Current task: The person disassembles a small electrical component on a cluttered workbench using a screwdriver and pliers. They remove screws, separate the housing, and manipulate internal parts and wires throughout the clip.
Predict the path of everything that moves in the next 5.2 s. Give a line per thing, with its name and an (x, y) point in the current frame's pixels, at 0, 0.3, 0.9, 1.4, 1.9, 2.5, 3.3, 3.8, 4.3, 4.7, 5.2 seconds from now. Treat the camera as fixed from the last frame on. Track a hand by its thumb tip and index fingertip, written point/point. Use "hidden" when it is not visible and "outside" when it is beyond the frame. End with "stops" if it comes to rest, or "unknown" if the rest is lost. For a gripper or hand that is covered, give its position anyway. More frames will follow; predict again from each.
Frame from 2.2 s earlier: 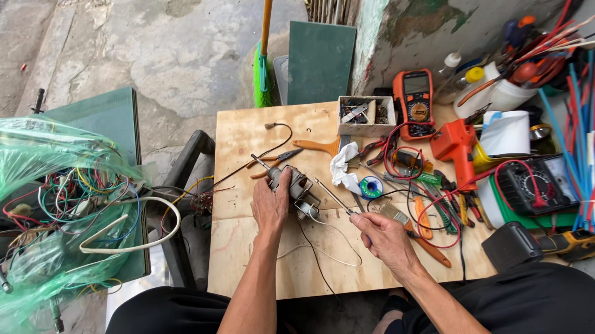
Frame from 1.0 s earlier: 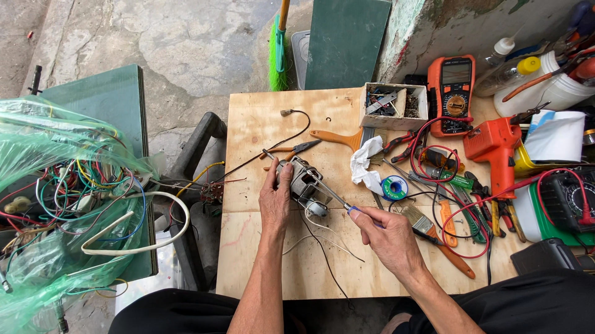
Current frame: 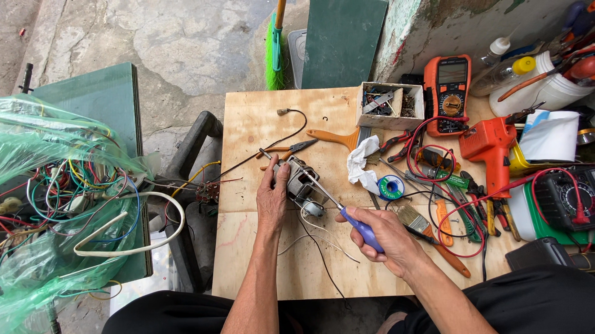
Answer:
blue-handled screwdriver: (346, 211) (348, 210) (347, 207) (352, 197) (348, 190) (328, 175) (328, 169) (365, 175) (366, 178) (366, 180) (385, 228)
left hand: (285, 166)/(277, 156) (290, 163)/(281, 154) (290, 164)/(282, 153) (289, 164)/(279, 153) (287, 165)/(275, 155) (283, 167)/(274, 156) (291, 167)/(277, 155) (294, 170)/(279, 156) (294, 171)/(279, 155) (295, 171)/(279, 155) (295, 174)/(260, 160)
right hand: (348, 208)/(336, 221) (347, 203)/(339, 216) (346, 202)/(340, 217) (348, 205)/(355, 186) (344, 198)/(353, 187) (337, 178)/(340, 187) (335, 171)/(339, 168) (341, 172)/(349, 182) (339, 175)/(347, 178) (340, 176)/(344, 179) (360, 185)/(361, 210)

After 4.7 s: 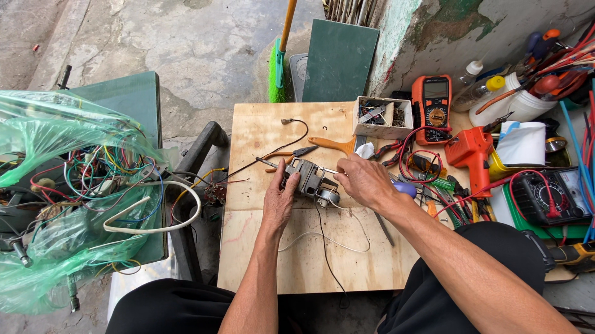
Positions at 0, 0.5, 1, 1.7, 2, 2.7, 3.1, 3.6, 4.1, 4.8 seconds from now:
blue-handled screwdriver: (363, 179) (381, 217) (359, 201) (341, 210) (342, 210) (346, 211) (339, 205) (348, 207) (354, 212) (352, 214)
left hand: (298, 171)/(283, 158) (298, 172)/(266, 161) (294, 174)/(265, 167) (284, 176)/(264, 167) (285, 176)/(263, 166) (293, 176)/(267, 165) (290, 183)/(264, 176) (340, 199)/(339, 209) (332, 199)/(338, 200) (335, 202)/(341, 207)
right hand: (339, 175)/(343, 178) (358, 179)/(359, 202) (357, 210)/(348, 195) (343, 214)/(336, 211) (344, 214)/(336, 213) (343, 217)/(346, 212) (340, 209)/(345, 213) (344, 208)/(345, 206) (369, 196)/(374, 226) (356, 227)/(357, 219)

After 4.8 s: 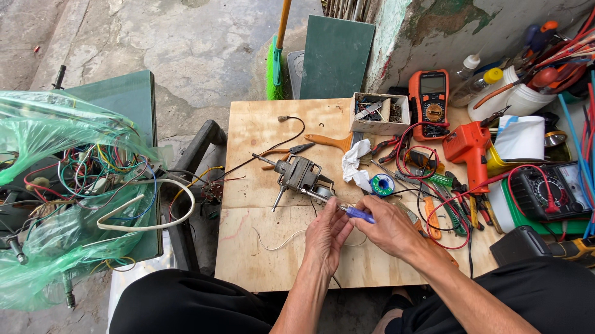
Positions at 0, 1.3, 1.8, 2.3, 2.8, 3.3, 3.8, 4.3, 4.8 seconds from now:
blue-handled screwdriver: (348, 210) (344, 204) (344, 204) (335, 203) (345, 204) (349, 206) (342, 205) stops
left hand: (331, 199)/(337, 203) (334, 196)/(339, 202) (331, 199)/(336, 204) (299, 204)/(316, 209) (285, 196)/(292, 198) (306, 185)/(302, 194) stops
right hand: (351, 222)/(353, 215) (349, 218)/(355, 203) (346, 217)/(354, 203) (338, 209)/(342, 211) (334, 207)/(340, 206) (338, 214)/(341, 209) (328, 165)/(324, 167) (314, 165)/(315, 164) (316, 161)/(314, 164)

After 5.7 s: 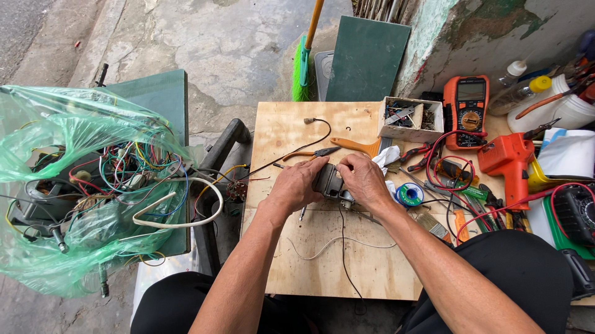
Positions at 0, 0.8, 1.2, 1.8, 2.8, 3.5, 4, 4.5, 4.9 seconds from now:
long metal screw: hidden (339, 169) (350, 170) (349, 161) stops
left hand: (318, 199)/(327, 159) (318, 200)/(326, 160) (318, 201)/(325, 160) (323, 200)/(321, 158) (316, 199)/(318, 159) (318, 198)/(319, 158) (323, 202)/(322, 161) (334, 187)/(318, 165) (344, 195)/(316, 172)
right hand: (338, 166)/(338, 168) (342, 169)/(344, 169) (357, 171)/(358, 170) (333, 197)/(333, 192) (335, 201)/(334, 192) (341, 193)/(341, 193) (368, 179)/(364, 176) (351, 187)/(362, 174) (372, 203)/(370, 186)

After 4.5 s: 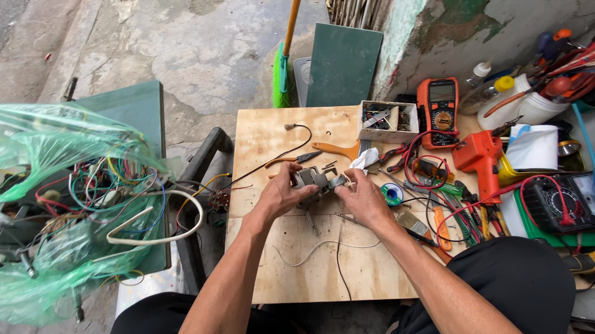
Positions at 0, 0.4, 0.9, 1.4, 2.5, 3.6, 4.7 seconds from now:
small metal fan motor with wires: (311, 182) (315, 184) (321, 172) (318, 201) (310, 203) (314, 202) (314, 192)
blue-handled screwdriver: (351, 218) (351, 218) (351, 218) (351, 218) (403, 224) (373, 210) (359, 202)
left hand: (317, 191)/(300, 170) (327, 198)/(300, 177) (306, 195)/(314, 148) (311, 232)/(317, 192) (289, 220)/(304, 181) (323, 215)/(309, 180) (318, 189)/(308, 166)
right hand: (334, 190)/(344, 176) (356, 204)/(353, 188) (392, 170)/(385, 167) (412, 157)/(405, 133) (424, 232)/(415, 225) (378, 222)/(374, 211) (362, 207)/(355, 197)

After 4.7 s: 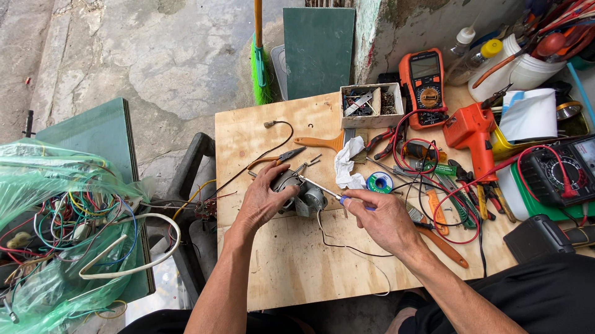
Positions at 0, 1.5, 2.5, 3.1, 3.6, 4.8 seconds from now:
blue-handled screwdriver: (341, 199) (338, 192) (334, 189) (349, 162) (347, 164) (356, 167)
left hand: (300, 189)/(289, 165) (300, 188)/(289, 164) (308, 197)/(288, 171) (294, 215)/(278, 169) (299, 214)/(284, 173) (296, 218)/(293, 174)
right hand: (347, 202)/(340, 192) (347, 194)/(339, 187) (342, 195)/(336, 177) (333, 168)/(331, 166) (324, 171)/(330, 167) (337, 175)/(335, 173)

